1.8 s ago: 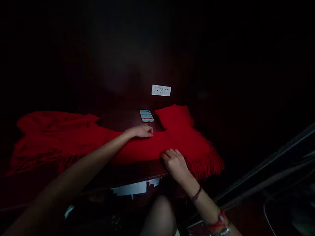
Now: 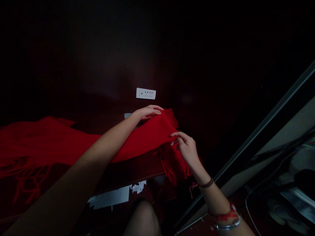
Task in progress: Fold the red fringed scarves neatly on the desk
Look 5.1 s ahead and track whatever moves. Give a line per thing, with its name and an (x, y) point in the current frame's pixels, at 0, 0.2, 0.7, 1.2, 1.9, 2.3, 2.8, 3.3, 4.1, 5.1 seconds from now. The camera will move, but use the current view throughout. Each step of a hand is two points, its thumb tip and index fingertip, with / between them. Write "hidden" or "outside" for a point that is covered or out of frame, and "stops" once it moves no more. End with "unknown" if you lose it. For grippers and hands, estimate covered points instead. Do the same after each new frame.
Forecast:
long red fringed scarf: (133, 146) (142, 146) (151, 151) (126, 144) (108, 145) (109, 147) (112, 148) stops
left hand: (161, 114)/(164, 110) (171, 114)/(173, 111) (173, 126)/(177, 124) (174, 129)/(177, 128) (137, 158)/(146, 155) (144, 157)/(146, 156) (146, 159)/(149, 157) (155, 157)/(157, 158) (156, 157)/(157, 157) (160, 156)/(160, 156)
right hand: (179, 139)/(170, 136) (192, 137)/(185, 135) (190, 146)/(188, 145) (191, 146)/(187, 145) (168, 156)/(164, 151) (171, 152)/(168, 153) (173, 154)/(170, 152) (170, 154)/(170, 155) (170, 155)/(167, 153) (175, 154)/(173, 152)

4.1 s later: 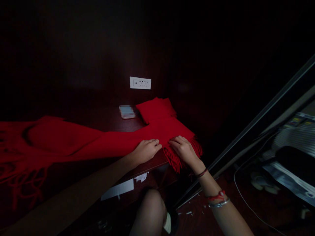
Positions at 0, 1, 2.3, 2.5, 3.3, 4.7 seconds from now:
long red fringed scarf: (114, 144) (114, 144) (110, 138) (111, 137) (128, 140) (120, 148)
left hand: (158, 148)/(159, 148) (162, 147)/(162, 147) (131, 148)/(139, 142) (123, 148)/(137, 142) (124, 150)/(124, 146) (119, 135)/(121, 132)
right hand: (171, 145)/(168, 143) (176, 144)/(174, 142) (161, 146)/(159, 145) (155, 149)/(153, 145) (152, 148)/(152, 149) (151, 157)/(148, 156)

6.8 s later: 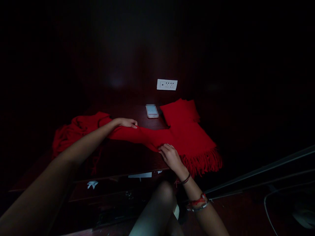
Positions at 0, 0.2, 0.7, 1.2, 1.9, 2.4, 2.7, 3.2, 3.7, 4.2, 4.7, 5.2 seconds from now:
long red fringed scarf: (143, 136) (143, 137) (146, 139) (145, 139) (145, 143) (139, 141) (139, 141) (139, 141) (139, 142) (140, 147) stops
left hand: (136, 128)/(135, 128) (133, 125)/(133, 124) (139, 144)/(143, 141) (107, 122)/(115, 118) (133, 158)/(142, 148) (145, 157)/(147, 158) (145, 157)/(146, 159) (145, 157)/(147, 158) (144, 160)/(147, 160) (153, 133)/(152, 130) (152, 136)/(154, 133) (150, 137)/(152, 131)
right hand: (160, 151)/(158, 151) (161, 152)/(160, 153) (160, 153)/(158, 154) (161, 154)/(160, 154) (158, 157)/(156, 156) (158, 157)/(156, 156) (159, 157)/(157, 157) (160, 157)/(157, 157) (165, 161)/(158, 158) stops

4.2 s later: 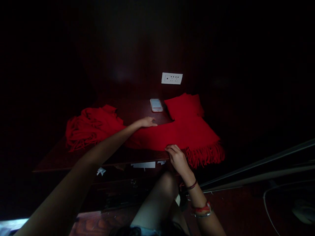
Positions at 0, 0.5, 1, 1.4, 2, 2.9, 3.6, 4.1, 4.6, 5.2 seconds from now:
long red fringed scarf: (145, 138) (145, 136) (145, 137) (145, 130) (144, 134) (144, 134) (141, 135) (143, 133) (144, 133) (146, 136)
left hand: (157, 126)/(156, 123) (157, 128)/(159, 126) (154, 129)/(156, 125) (153, 148)/(158, 147) (156, 149)/(158, 149) (157, 150)/(160, 151) (163, 144)/(165, 134) (168, 150)/(175, 143) (166, 147)/(172, 144) (172, 149)/(172, 149)
right hand: (170, 152)/(163, 150) (170, 152)/(163, 150) (169, 151)/(162, 148) (169, 151)/(165, 146) (169, 149)/(165, 149) (173, 153)/(168, 150) (176, 151)/(173, 144) (183, 149)/(178, 144) (183, 148)/(179, 145) (185, 148)/(182, 145)

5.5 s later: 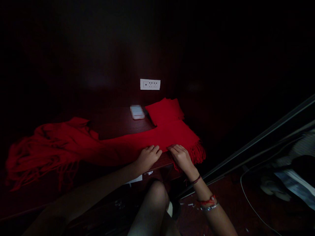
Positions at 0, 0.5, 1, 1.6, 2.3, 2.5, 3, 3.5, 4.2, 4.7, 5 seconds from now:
long red fringed scarf: (126, 147) (126, 147) (125, 143) (132, 149) (131, 150) (130, 149) (131, 149) (130, 148) (131, 149) (129, 149) (126, 151)
left hand: (156, 154)/(159, 154) (153, 158)/(158, 158) (153, 148)/(157, 141) (154, 132)/(155, 130) (149, 135)/(149, 134) (148, 134)/(146, 133) (147, 135)/(146, 133) (148, 133)/(146, 131) (149, 133)/(147, 130) (142, 153)/(146, 144) (139, 155)/(143, 147)
right hand: (171, 152)/(166, 149) (170, 153)/(167, 152) (170, 153)/(167, 152) (170, 153)/(167, 153) (163, 156)/(158, 152) (161, 157)/(157, 154) (163, 155)/(158, 151) (160, 158)/(157, 156) (162, 159)/(157, 159) (168, 156)/(165, 157) (154, 158)/(149, 155)

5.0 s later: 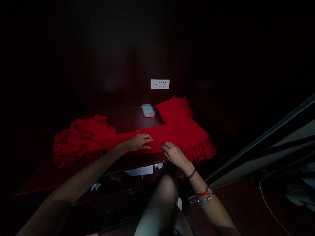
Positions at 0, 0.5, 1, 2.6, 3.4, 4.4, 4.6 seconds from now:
long red fringed scarf: (139, 144) (140, 143) (141, 143) (135, 141) (136, 135) stops
left hand: (150, 148)/(154, 141) (153, 148)/(156, 135) (148, 133)/(146, 129) (105, 144)/(106, 138) (147, 151)/(155, 148) (152, 150)/(152, 153) (152, 145)/(153, 143)
right hand: (164, 151)/(159, 148) (164, 153)/(159, 146) (163, 152)/(160, 144) (159, 151)/(156, 141) (168, 151)/(164, 149) (164, 151)/(161, 149) (162, 151)/(160, 150)

